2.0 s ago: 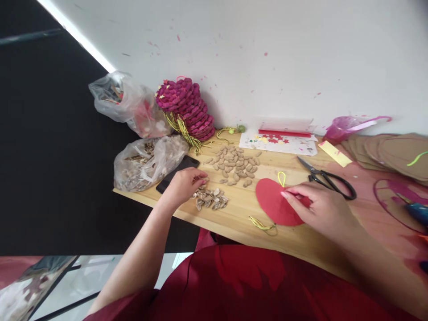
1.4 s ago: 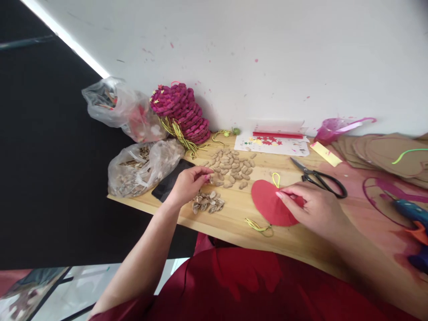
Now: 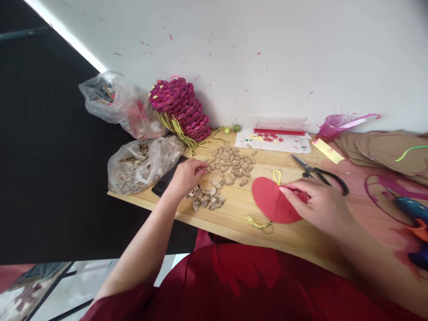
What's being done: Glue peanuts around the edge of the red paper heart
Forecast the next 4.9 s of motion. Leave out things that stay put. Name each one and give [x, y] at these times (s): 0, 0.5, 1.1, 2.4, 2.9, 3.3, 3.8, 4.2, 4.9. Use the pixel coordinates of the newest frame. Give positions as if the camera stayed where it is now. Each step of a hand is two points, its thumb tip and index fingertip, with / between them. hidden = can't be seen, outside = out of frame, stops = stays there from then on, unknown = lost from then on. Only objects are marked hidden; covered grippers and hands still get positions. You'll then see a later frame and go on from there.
black-handled scissors: [318, 175] [318, 175] [318, 175] [318, 175] [318, 175] [318, 175] [313, 172] [310, 176] [288, 189]
peanut shell half: hidden hidden hidden [209, 169] [271, 189] [274, 187] [262, 179] [252, 176] [269, 173]
left hand: [203, 171]/[208, 168] [215, 185]/[222, 183] [216, 182]/[221, 184] [207, 170]/[212, 168] [267, 194]/[276, 187] [280, 192]/[272, 182] [263, 181]/[256, 172] [253, 177]/[246, 170] [269, 173]/[266, 166]
right hand: [285, 187]/[286, 193] [284, 188]/[285, 193] [284, 189]/[285, 193] [284, 188]/[285, 192] [273, 195]/[275, 195] [279, 194]/[273, 194] [317, 177]/[319, 172] [317, 182]/[322, 186] [278, 195]/[297, 194]

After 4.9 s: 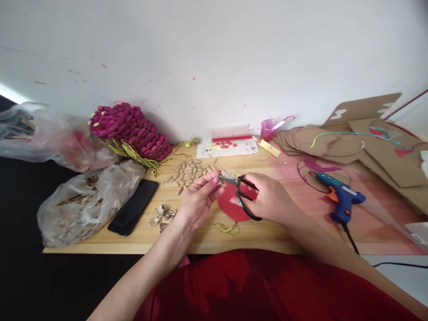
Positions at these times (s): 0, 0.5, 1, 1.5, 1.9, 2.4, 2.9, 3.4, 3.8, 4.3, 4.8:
black-handled scissors: [241, 189] [242, 187] [244, 186] [246, 184] [249, 180] [257, 174] [260, 173] [246, 185] stops
peanut shell half: [221, 179] [225, 177] [229, 174] [229, 172] [229, 171] [241, 183] [243, 180] [227, 174] stops
left hand: [221, 179]/[218, 173] [227, 179]/[223, 171] [228, 177]/[227, 170] [226, 172]/[228, 167] [224, 173]/[228, 167] [244, 188]/[243, 177] [246, 186]/[240, 178] [233, 178]/[223, 174] [231, 177]/[220, 173] stops
right hand: [234, 197]/[248, 192] [237, 193]/[247, 189] [236, 192]/[251, 190] [238, 189]/[257, 190] [241, 185]/[258, 185] [240, 185]/[247, 182] [241, 179]/[247, 182] [237, 192]/[253, 190] [236, 192]/[253, 192] stops

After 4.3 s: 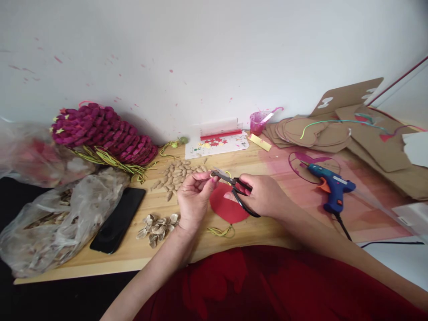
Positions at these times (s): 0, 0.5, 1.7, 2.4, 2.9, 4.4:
black-handled scissors: [237, 187] [237, 187] [236, 187] [242, 180] [239, 183] [255, 164]
peanut shell half: [214, 176] [214, 176] [215, 175] [215, 174] [210, 173] [156, 192]
left hand: [219, 178]/[209, 175] [217, 177]/[208, 176] [218, 179]/[209, 176] [219, 179]/[209, 177] [214, 175]/[207, 173] [153, 194]/[157, 193]
right hand: [228, 194]/[247, 193] [230, 191]/[249, 193] [227, 192]/[245, 192] [230, 184]/[249, 187] [226, 189]/[243, 191] [251, 170]/[259, 172]

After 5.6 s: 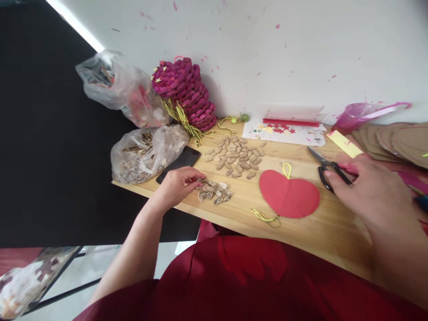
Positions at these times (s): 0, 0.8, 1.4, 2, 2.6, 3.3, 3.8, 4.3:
black-handled scissors: [331, 168] [327, 168] [326, 167] [330, 169] [338, 156] [334, 175] [330, 174] [319, 177]
peanut shell half: hidden hidden [207, 179] [218, 172] [260, 175] [300, 183] [300, 181] [293, 176]
left hand: [203, 182]/[205, 178] [201, 163]/[204, 160] [206, 178]/[207, 175] [215, 173]/[217, 171] [261, 180]/[265, 170] [304, 193]/[304, 175] [304, 191]/[297, 177] [297, 185]/[285, 171]

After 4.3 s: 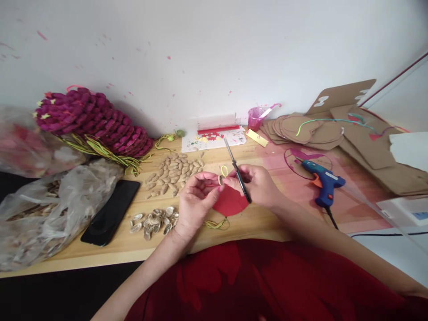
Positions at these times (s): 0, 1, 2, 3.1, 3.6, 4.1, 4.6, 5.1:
black-handled scissors: [238, 174] [229, 186] [231, 185] [234, 188] [232, 188] [236, 181] [233, 181] [232, 185]
peanut shell half: [220, 180] [206, 173] [205, 172] [205, 176] [204, 176] [206, 174] stops
left hand: [223, 188]/[213, 178] [211, 179]/[195, 176] [204, 174]/[195, 173] [206, 175]/[200, 173] [203, 173]/[199, 174] [203, 173]/[199, 172] [207, 178]/[200, 173] [208, 178]/[196, 172]
right hand: [222, 184]/[231, 183] [220, 195]/[238, 194] [222, 191]/[240, 193] [225, 194]/[243, 192] [224, 196]/[242, 194] [226, 186]/[246, 188] [223, 187]/[243, 189] [221, 192]/[239, 191]

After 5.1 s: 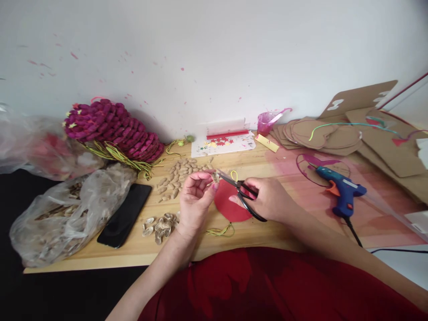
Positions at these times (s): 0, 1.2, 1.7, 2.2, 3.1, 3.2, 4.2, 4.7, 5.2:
black-handled scissors: [243, 192] [260, 169] [266, 167] stops
red paper heart with yellow cord: [235, 202] [235, 202] [235, 201] [240, 205] [262, 214] stops
peanut shell half: [215, 178] [210, 180] [212, 195] [217, 202] [199, 198] [198, 198] [200, 197] [199, 201] hidden
left hand: [219, 185]/[207, 178] [216, 186]/[204, 179] [215, 201]/[206, 191] [219, 206]/[214, 197] [203, 205]/[195, 193] [200, 205]/[194, 192] [196, 206]/[202, 195] [196, 205]/[200, 197] [165, 217]/[166, 214]
right hand: [232, 198]/[249, 198] [261, 172]/[267, 175] [240, 204]/[248, 184] [245, 192]/[244, 181] [266, 192]/[261, 186] [263, 191]/[260, 185] [243, 200]/[239, 195] [242, 206]/[236, 193] [260, 239]/[249, 200]

